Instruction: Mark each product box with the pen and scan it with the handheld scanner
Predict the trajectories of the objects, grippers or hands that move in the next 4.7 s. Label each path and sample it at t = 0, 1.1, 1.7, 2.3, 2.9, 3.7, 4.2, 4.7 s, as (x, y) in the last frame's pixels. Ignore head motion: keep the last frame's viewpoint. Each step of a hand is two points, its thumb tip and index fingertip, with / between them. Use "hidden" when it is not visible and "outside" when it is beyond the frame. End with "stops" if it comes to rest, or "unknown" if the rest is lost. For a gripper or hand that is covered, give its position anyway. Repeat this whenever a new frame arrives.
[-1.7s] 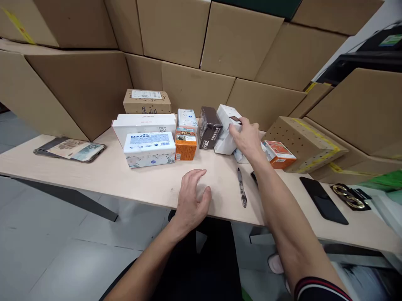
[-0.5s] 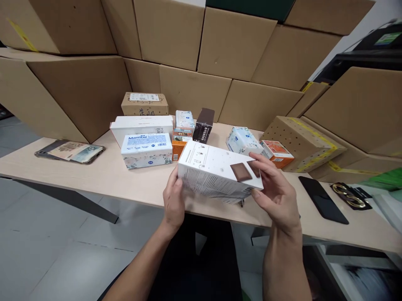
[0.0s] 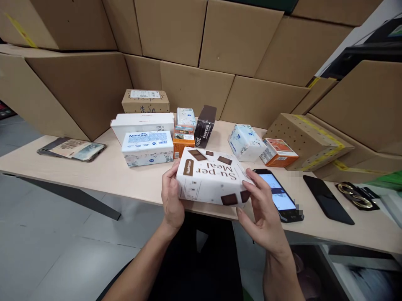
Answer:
white Super Meal box: (214, 176) (217, 164) (219, 160) (219, 178) (217, 177) stops
pen: (242, 198) (242, 198) (242, 198) hidden hidden (298, 168) (264, 159) (257, 157)
left hand: (173, 179)/(179, 164) (188, 181)/(182, 159) (187, 182)/(182, 162) (168, 177)/(183, 178) (190, 187)/(195, 173) stops
right hand: (239, 205)/(242, 182) (241, 190)/(251, 171) (243, 194)/(248, 175) (245, 194)/(247, 183) (245, 194)/(235, 180) (289, 159)/(294, 164) (238, 149)/(240, 153) (239, 150)/(237, 160)

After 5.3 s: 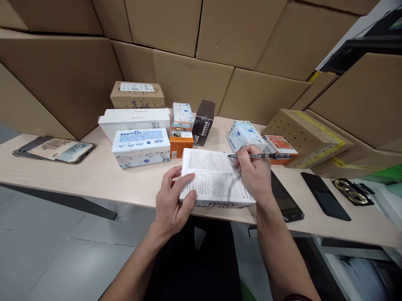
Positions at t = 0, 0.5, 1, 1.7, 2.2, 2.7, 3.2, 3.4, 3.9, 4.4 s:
pen: (259, 156) (258, 184) hidden hidden hidden hidden hidden hidden hidden hidden
black handheld scanner: (285, 199) (285, 199) (274, 190) (282, 193) (254, 188) (249, 187) (249, 186) (248, 186) (251, 186) (284, 193)
left hand: (192, 190)/(194, 176) (191, 190)/(194, 176) (191, 190)/(194, 176) (215, 189)/(225, 184) (224, 188)/(229, 173) (223, 187)/(225, 169) (223, 187)/(227, 170) (223, 187)/(225, 169) (225, 188)/(226, 182) (226, 191)/(225, 188)
right hand: (240, 149)/(239, 160) (258, 180)/(249, 167) (257, 185)/(258, 169) (270, 198)/(293, 186) (239, 199)/(271, 177) (235, 199)/(268, 178) (236, 200)/(267, 178) (236, 199)/(267, 178) (239, 199)/(270, 178) (275, 198)/(299, 189)

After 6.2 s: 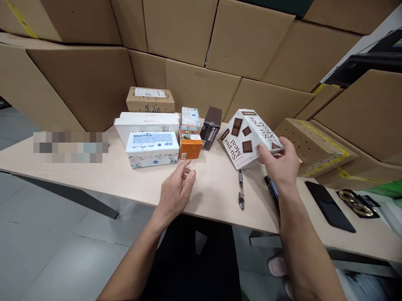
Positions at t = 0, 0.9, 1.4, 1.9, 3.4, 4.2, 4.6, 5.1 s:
pen: (241, 189) (241, 189) (241, 189) (241, 189) (241, 189) (241, 189) (241, 189) (250, 200)
dark brown snack box: (211, 127) (211, 131) (227, 166) (215, 177) (225, 173) (223, 171) (223, 177) (220, 175)
left hand: (193, 171)/(191, 162) (194, 175)/(193, 168) (193, 172)/(187, 157) (189, 170)/(189, 158) (190, 181)/(192, 160) (195, 177)/(195, 159) stops

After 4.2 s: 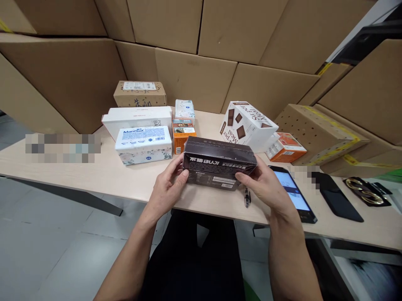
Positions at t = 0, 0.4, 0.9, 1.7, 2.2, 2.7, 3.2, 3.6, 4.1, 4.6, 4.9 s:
pen: (247, 196) (247, 196) (247, 193) (307, 172) (257, 162) (252, 165) (251, 166) (280, 172) (249, 167) (255, 174) (255, 174)
dark brown snack box: (219, 164) (218, 171) (215, 168) (220, 173) stops
left hand: (188, 172)/(188, 152) (188, 173)/(188, 157) (189, 171)/(188, 158) (193, 172)/(192, 161) (193, 174)/(201, 164) stops
right hand: (237, 171)/(236, 152) (243, 162)/(235, 153) (243, 172)/(241, 169) (283, 158)/(288, 149) (238, 153)/(231, 155) (231, 159)/(225, 162) (231, 160)/(225, 163) (259, 157)/(253, 153) (252, 182)/(238, 167) (278, 198)/(313, 186) (274, 198)/(300, 188)

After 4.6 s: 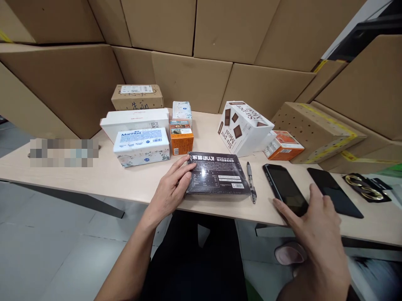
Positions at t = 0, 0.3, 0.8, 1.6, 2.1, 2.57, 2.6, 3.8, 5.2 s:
black handheld scanner: (286, 190) (285, 190) (288, 189) (230, 183) (229, 178) stops
dark brown snack box: (217, 174) (218, 176) (218, 178) (204, 176) (202, 171) stops
left hand: (190, 174)/(197, 164) (190, 173)/(196, 164) (189, 173)/(196, 164) (191, 177)/(197, 163) (198, 180)/(205, 168) (195, 179)/(198, 155) (195, 180)/(198, 155) (195, 182)/(207, 167) (196, 181)/(204, 168)
right hand: (277, 196)/(312, 184) (272, 197)/(299, 186) (272, 203)/(316, 188) (221, 201)/(248, 181) (216, 198)/(241, 179) (215, 199)/(239, 179) stops

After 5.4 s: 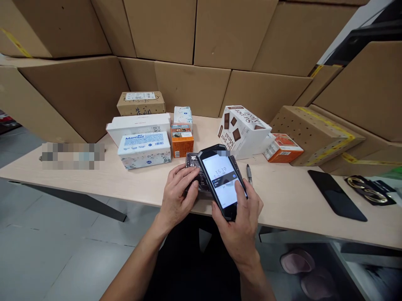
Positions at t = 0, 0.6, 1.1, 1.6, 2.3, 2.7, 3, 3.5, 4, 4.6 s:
black handheld scanner: (222, 181) (288, 186) stops
dark brown snack box: (199, 173) (215, 174) (215, 174) (220, 182) (235, 147) (224, 140) (222, 134) stops
small orange box: (182, 141) (182, 141) (182, 141) (182, 141) (182, 141) (182, 141) (182, 141) (181, 140) (207, 168) (209, 169)
left hand: (196, 182)/(202, 170) (204, 189)/(205, 174) (208, 193)/(206, 176) (202, 195)/(203, 178) (185, 175)/(185, 164) (191, 179)/(194, 170) (193, 181)/(197, 173) (192, 180)/(196, 174) (186, 175)/(184, 161) (194, 179)/(190, 163)
right hand: (216, 200)/(237, 180) (277, 195)/(306, 181) (275, 192)/(297, 184) (250, 199)/(251, 173) (238, 168)/(254, 148) (224, 154)/(234, 144) (215, 154)/(212, 149) (172, 151)/(172, 139) (221, 164)/(215, 157) (222, 178)/(220, 153)

